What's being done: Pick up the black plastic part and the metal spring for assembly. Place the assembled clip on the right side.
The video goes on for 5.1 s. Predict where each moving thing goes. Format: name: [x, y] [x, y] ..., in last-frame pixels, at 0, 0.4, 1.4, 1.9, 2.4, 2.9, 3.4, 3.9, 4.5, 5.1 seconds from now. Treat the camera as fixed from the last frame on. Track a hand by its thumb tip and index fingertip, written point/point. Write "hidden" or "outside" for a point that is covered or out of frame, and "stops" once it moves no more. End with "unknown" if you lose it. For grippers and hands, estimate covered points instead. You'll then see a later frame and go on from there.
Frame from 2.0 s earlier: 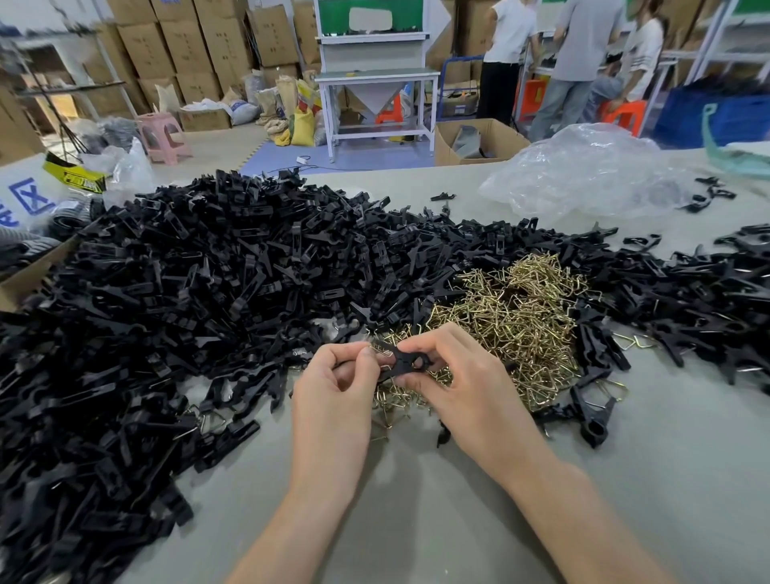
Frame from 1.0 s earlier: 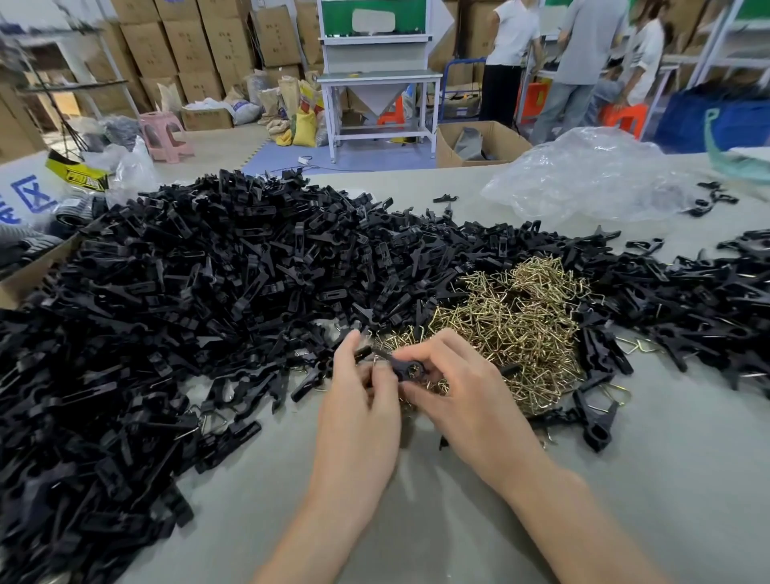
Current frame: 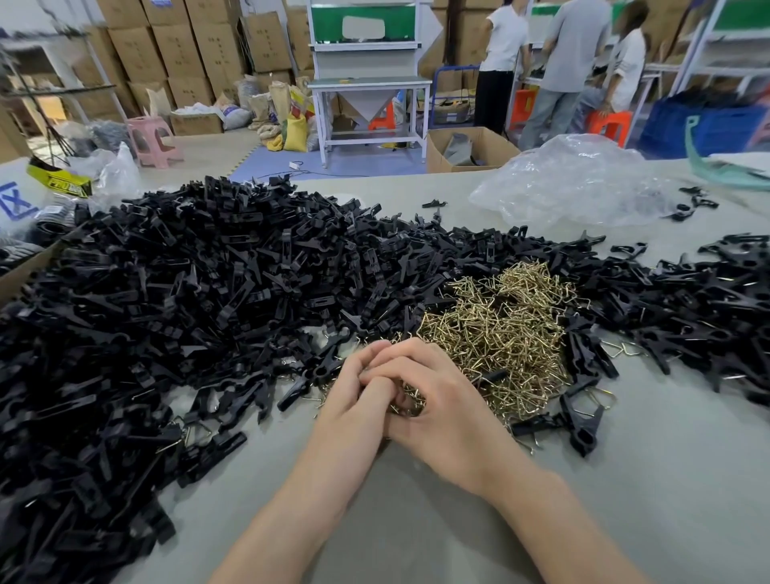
black plastic clip: [397, 397] [370, 404] [362, 416] [386, 413] [386, 423] [386, 426] [419, 345] hidden hidden hidden
left hand: [394, 388]/[403, 348] [381, 392]/[406, 340] [339, 336]/[405, 360] [366, 346]/[411, 385] [395, 372]/[405, 390] [395, 365]/[401, 393] [375, 352]/[414, 362] [389, 369]/[414, 367] [368, 390]/[353, 357] [272, 381]/[269, 343]
right hand: [369, 413]/[360, 377] [348, 424]/[355, 391] [346, 432]/[342, 398] [362, 426]/[363, 402] [365, 442]/[370, 420] [364, 446]/[368, 424] [404, 350]/[403, 334] [585, 237]/[558, 236] [410, 354]/[390, 338] [414, 357]/[390, 341]

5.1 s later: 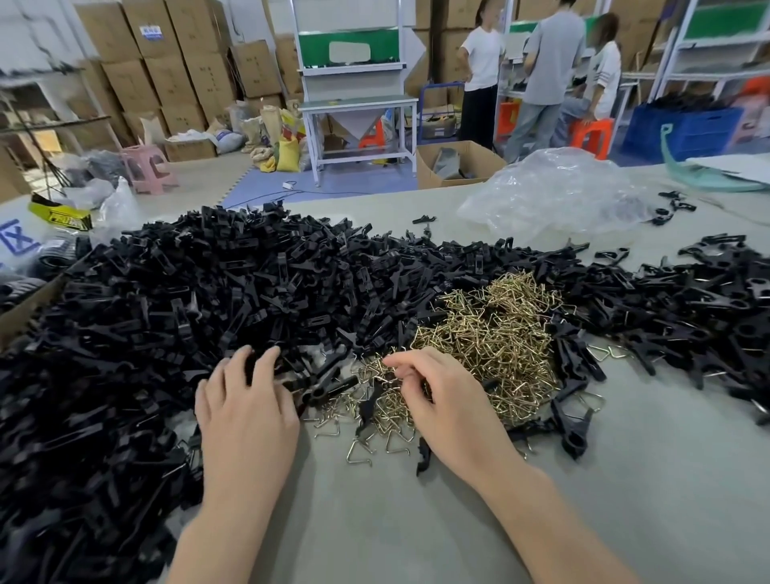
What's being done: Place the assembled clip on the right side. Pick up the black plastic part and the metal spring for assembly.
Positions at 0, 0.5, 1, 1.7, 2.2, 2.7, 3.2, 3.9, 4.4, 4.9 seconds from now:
black plastic clip part: hidden hidden hidden hidden [406, 349] [405, 351] [396, 353] [377, 367] stops
black plastic clip part: hidden hidden hidden hidden hidden [343, 370] [359, 362] [364, 368] [366, 365] [372, 372]
left hand: [272, 401]/[268, 364] [275, 391]/[296, 369] [252, 363]/[270, 342] [266, 356]/[284, 328] [352, 367]/[369, 345] [326, 357]/[331, 343] [345, 360]/[365, 358] [350, 356]/[367, 361] [352, 359]/[367, 366] [356, 361]/[370, 374]
right hand: [407, 370]/[384, 356] [407, 374]/[383, 361] [399, 368]/[380, 348] [374, 369]/[362, 345] [409, 338]/[393, 344] [404, 351]/[385, 341] [383, 366]/[379, 350] [367, 380]/[360, 362] stops

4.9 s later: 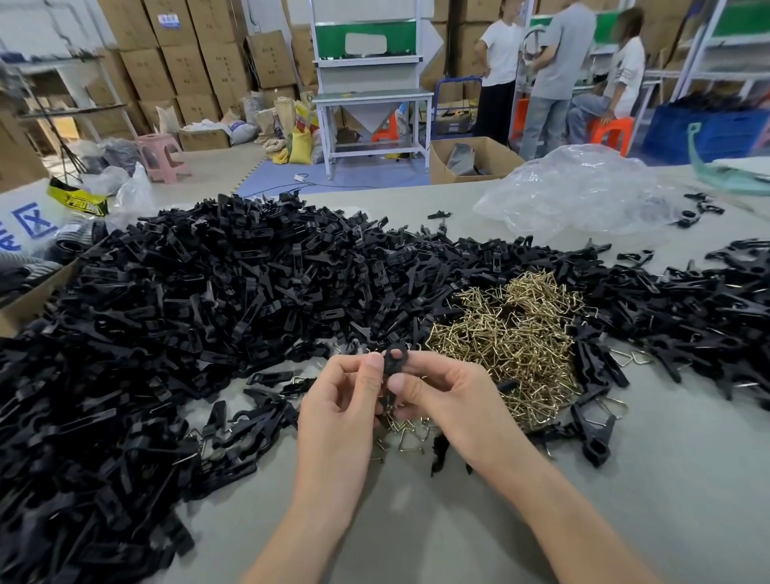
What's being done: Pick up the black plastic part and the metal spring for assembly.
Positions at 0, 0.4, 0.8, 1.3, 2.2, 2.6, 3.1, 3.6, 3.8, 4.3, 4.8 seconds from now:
black plastic clip part: [393, 366] [394, 371] [453, 322] [438, 325] [396, 362] [391, 368] [390, 369] [390, 381] [398, 406] [400, 415] [397, 430]
brass wire spring: hidden hidden hidden [396, 391] [369, 359] [372, 367] [374, 369] hidden hidden hidden hidden
left hand: [373, 356]/[388, 370] [373, 356]/[392, 358] [417, 415]/[406, 395] [384, 380]/[400, 386] [348, 355]/[362, 347] [359, 358]/[374, 351] [367, 360]/[342, 317] [365, 361]/[369, 328] [366, 356]/[390, 339] [391, 374]/[419, 367] [387, 363]/[424, 378]
right hand: [387, 378]/[377, 359] [397, 370]/[389, 347] [455, 329]/[466, 309] [440, 340]/[453, 316] [397, 383]/[403, 353] [395, 387]/[400, 357] [395, 388]/[401, 358] [381, 406]/[382, 377] [373, 422]/[372, 403] [365, 425]/[366, 407] [368, 443]/[377, 429]

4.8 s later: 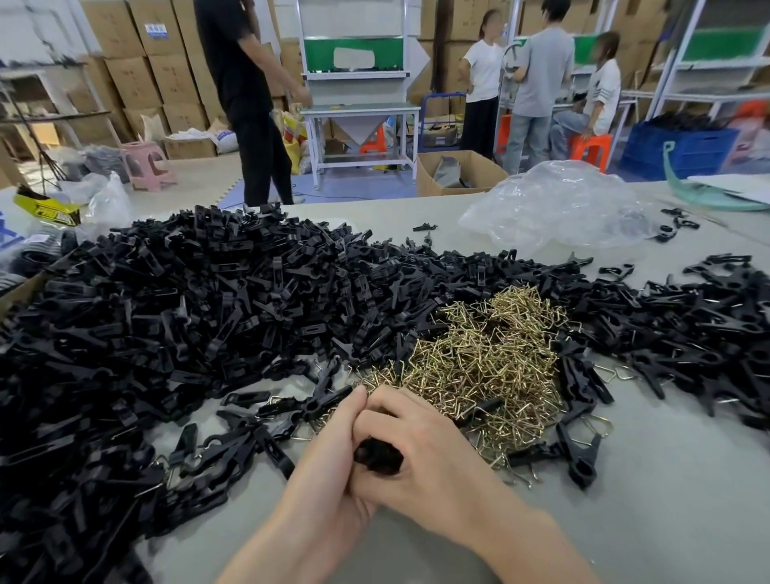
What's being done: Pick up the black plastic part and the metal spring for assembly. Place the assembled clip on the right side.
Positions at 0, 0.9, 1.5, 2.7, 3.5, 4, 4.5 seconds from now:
black plastic clip part: [378, 455] [379, 432] [577, 271] hidden hidden hidden hidden
black plastic clip part: hidden hidden hidden hidden [304, 424] [342, 421] [374, 394]
left hand: [367, 383]/[407, 398] [353, 378]/[391, 392] [339, 381]/[369, 373] [303, 402]/[321, 370] [276, 381]/[284, 364] [305, 377]/[312, 356] [350, 388]/[350, 352]
right hand: [346, 470]/[356, 455] [348, 444]/[344, 428] [595, 285]/[583, 277] [408, 386]/[387, 361] [414, 383]/[392, 356] [338, 429]/[331, 406] [365, 406]/[356, 392]

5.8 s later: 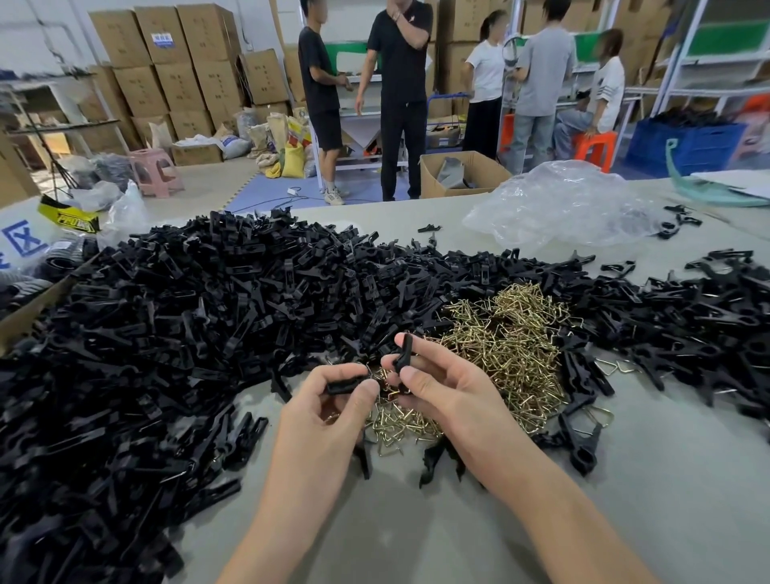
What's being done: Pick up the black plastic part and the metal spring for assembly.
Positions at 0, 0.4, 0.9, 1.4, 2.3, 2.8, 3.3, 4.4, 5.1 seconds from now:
black plastic clip part: [404, 354] [384, 370] [383, 371] [382, 376] [419, 347] [413, 353] [412, 353] [390, 383] [375, 391]
black plastic clip part: [346, 384] [352, 381] [359, 373] [362, 375] hidden hidden hidden hidden hidden
brass wire spring: hidden hidden hidden hidden hidden hidden [389, 427] [358, 383] [357, 387]
left hand: [371, 384]/[369, 376] [366, 388]/[365, 354] [366, 379]/[381, 352] [362, 385]/[386, 359] [381, 430]/[384, 417] [387, 431]/[397, 419] [379, 420]/[389, 417] [340, 374]/[349, 363] [344, 379]/[354, 376]
right hand: [401, 374]/[394, 338] [382, 388]/[371, 356] [379, 391]/[369, 357] [379, 394]/[366, 361] [419, 364]/[416, 331] [413, 370]/[408, 335] [412, 370]/[407, 336] [396, 398]/[389, 373] [376, 409]/[372, 385]

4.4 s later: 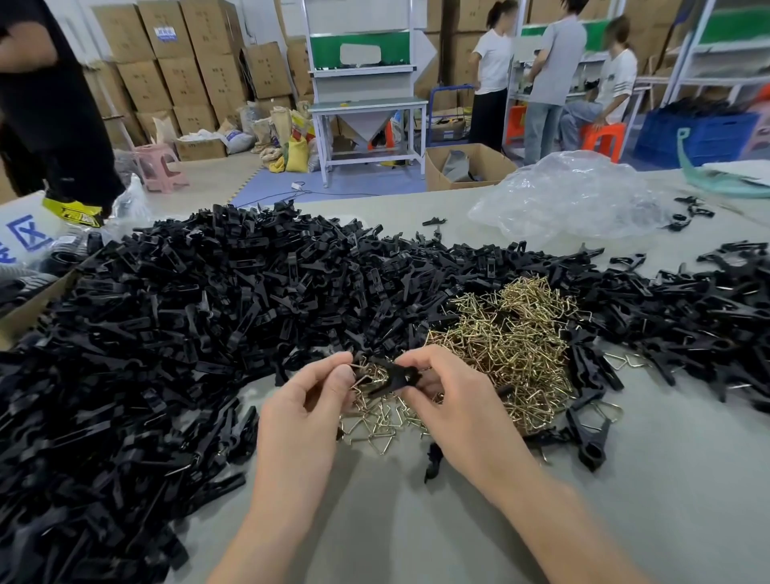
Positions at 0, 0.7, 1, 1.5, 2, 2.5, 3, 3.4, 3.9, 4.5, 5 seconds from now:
black plastic clip part: [395, 377] [379, 386] [376, 386] [380, 393] [377, 419] [381, 444] [378, 441] [375, 446] [378, 449] [384, 446] [390, 418]
left hand: [344, 368]/[353, 357] [348, 373]/[358, 370] [347, 375]/[358, 372] [361, 378]/[377, 360] [372, 372]/[405, 377] [388, 381]/[412, 386] [392, 408]/[408, 410] [400, 413]/[401, 416] [403, 436]/[399, 433] [386, 409]/[403, 421] [373, 379]/[409, 381]
right hand: [401, 392]/[393, 367] [380, 404]/[377, 380] [378, 404]/[375, 377] [375, 410]/[373, 384] [350, 424]/[350, 401] [352, 455]/[355, 442] [351, 450]/[340, 433] [343, 461]/[340, 437] [352, 463]/[347, 445] [355, 471]/[363, 449] [360, 431]/[357, 414]

